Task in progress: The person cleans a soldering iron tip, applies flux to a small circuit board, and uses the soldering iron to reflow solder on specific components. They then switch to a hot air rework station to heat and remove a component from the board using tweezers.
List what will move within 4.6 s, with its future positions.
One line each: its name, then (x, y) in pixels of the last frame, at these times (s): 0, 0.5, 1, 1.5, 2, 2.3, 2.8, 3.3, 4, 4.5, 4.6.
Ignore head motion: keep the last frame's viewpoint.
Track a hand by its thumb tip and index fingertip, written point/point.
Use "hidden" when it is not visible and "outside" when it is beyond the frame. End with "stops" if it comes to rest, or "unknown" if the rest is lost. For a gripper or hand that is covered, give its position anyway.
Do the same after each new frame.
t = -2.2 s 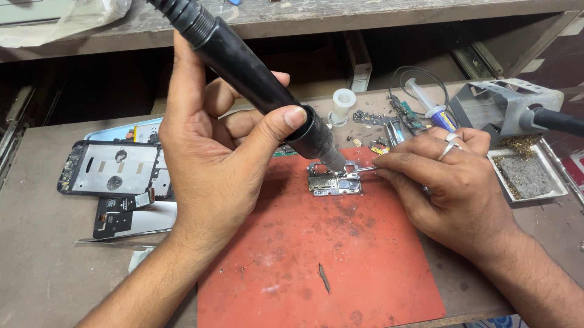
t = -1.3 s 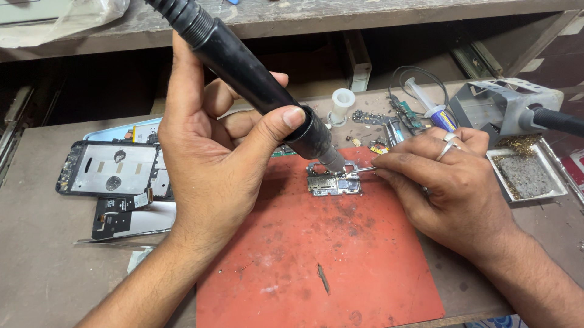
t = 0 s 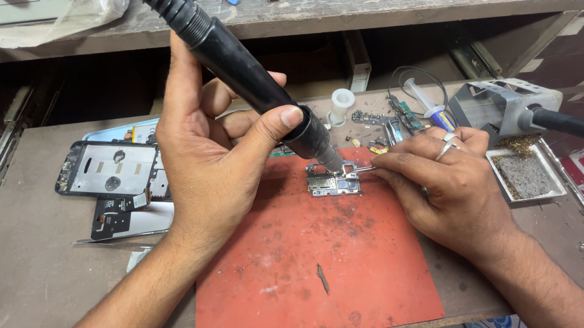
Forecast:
right hand: (386, 176)/(379, 168) (387, 175)/(383, 164) (386, 176)/(382, 168) (385, 176)/(381, 167) (386, 177)/(382, 167) (386, 176)/(382, 167) (387, 175)/(382, 167) (387, 175)/(382, 167) (387, 169)/(386, 162) (390, 164)/(388, 160) (390, 165)/(387, 162)

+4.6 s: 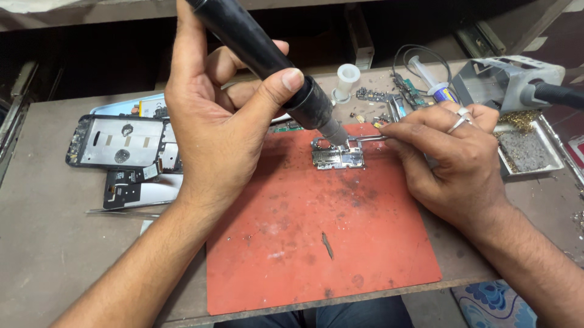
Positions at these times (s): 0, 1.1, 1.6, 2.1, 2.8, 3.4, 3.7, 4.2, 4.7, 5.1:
black hot air gun: (260, 55) (269, 64) stops
left hand: (293, 72)/outside (289, 74)/(232, 5) (294, 71)/outside (293, 74)/outside (292, 75)/outside (295, 76)/outside (292, 77)/outside (293, 76)/outside stops

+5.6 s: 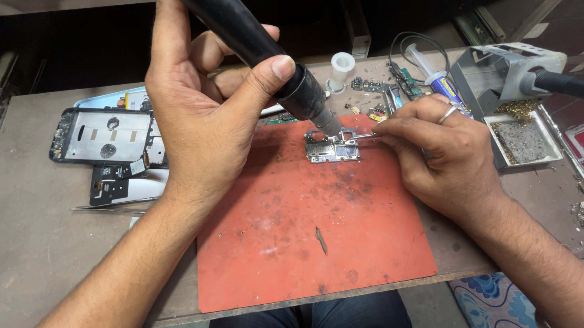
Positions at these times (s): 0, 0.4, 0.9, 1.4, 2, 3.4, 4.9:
black hot air gun: (258, 48) (258, 48) (257, 48) (256, 48) (239, 37) (239, 36) (243, 42)
metal tweezers: (369, 136) (369, 136) (369, 135) (387, 112) (392, 111) (395, 129) (398, 142)
left hand: (281, 61)/outside (283, 60)/outside (281, 59)/outside (281, 60)/outside (260, 39)/outside (265, 38)/outside (269, 51)/outside
right hand: (387, 136)/(382, 132) (386, 135)/(383, 130) (388, 135)/(385, 129) (409, 112)/(403, 103) (409, 118)/(405, 108) (440, 127)/(410, 121) (402, 148)/(382, 140)

